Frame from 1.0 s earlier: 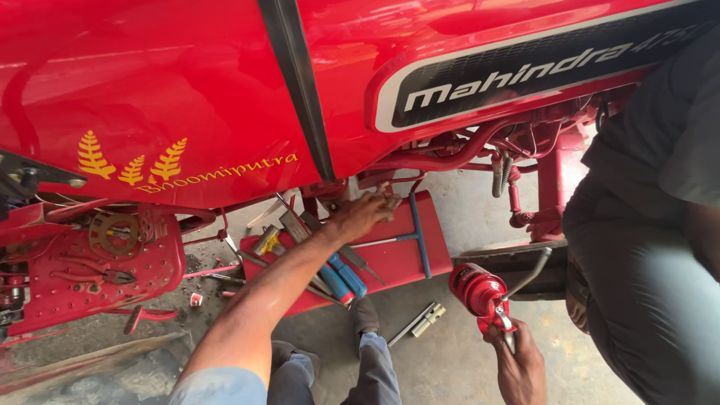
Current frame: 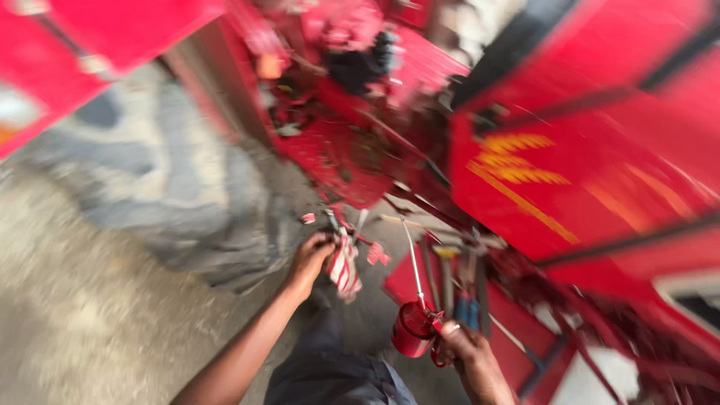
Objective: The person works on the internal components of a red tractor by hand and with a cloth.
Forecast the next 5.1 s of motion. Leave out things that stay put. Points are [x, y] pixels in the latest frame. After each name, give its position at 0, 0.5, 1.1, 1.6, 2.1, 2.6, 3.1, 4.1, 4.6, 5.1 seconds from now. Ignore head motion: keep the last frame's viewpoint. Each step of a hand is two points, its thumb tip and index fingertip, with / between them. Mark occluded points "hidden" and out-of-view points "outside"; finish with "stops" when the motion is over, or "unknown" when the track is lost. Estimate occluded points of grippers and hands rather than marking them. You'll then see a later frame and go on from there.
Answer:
red oil can: [414, 327] [306, 212] [233, 151] [233, 137] [233, 140] [227, 137] [229, 138] [230, 135] [230, 133] [253, 130]
red and white striped cloth: [343, 268] [302, 201] hidden hidden hidden hidden hidden hidden hidden [286, 141]
left hand: [332, 246]/[336, 244] [282, 185]/[281, 179] [219, 121]/[215, 115] [217, 124]/[211, 120] [221, 121]/[220, 112] [225, 119]/[227, 114] [222, 121]/[228, 117] [226, 124]/[221, 116] [223, 118]/[215, 111] [229, 116]/[217, 110]
right hand: [447, 323]/[439, 335] [319, 189]/[311, 197] [238, 124]/[239, 134] [239, 112]/[241, 118] [239, 115]/[236, 122] [232, 112]/[230, 119] [234, 113]/[235, 117] [235, 111]/[235, 118] [234, 108]/[234, 115] [267, 107]/[266, 122]

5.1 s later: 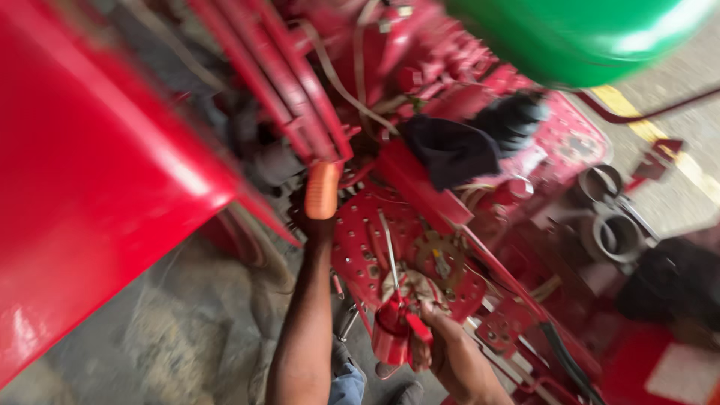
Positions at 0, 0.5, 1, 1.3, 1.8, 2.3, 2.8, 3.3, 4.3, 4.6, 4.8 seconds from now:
red oil can: [393, 334] outside outside outside outside outside outside outside outside outside outside
left hand: [330, 187]/[318, 173] [328, 189]/[324, 182] [331, 166]/[332, 152] [312, 160]/[311, 143] [309, 178]/[310, 166] [318, 171]/[315, 153] [296, 234]/[289, 213] [306, 369]/[303, 342] outside outside/[216, 399] [203, 402]/[209, 373]
right hand: [427, 303]/[416, 330] outside outside outside outside outside outside outside outside outside outside

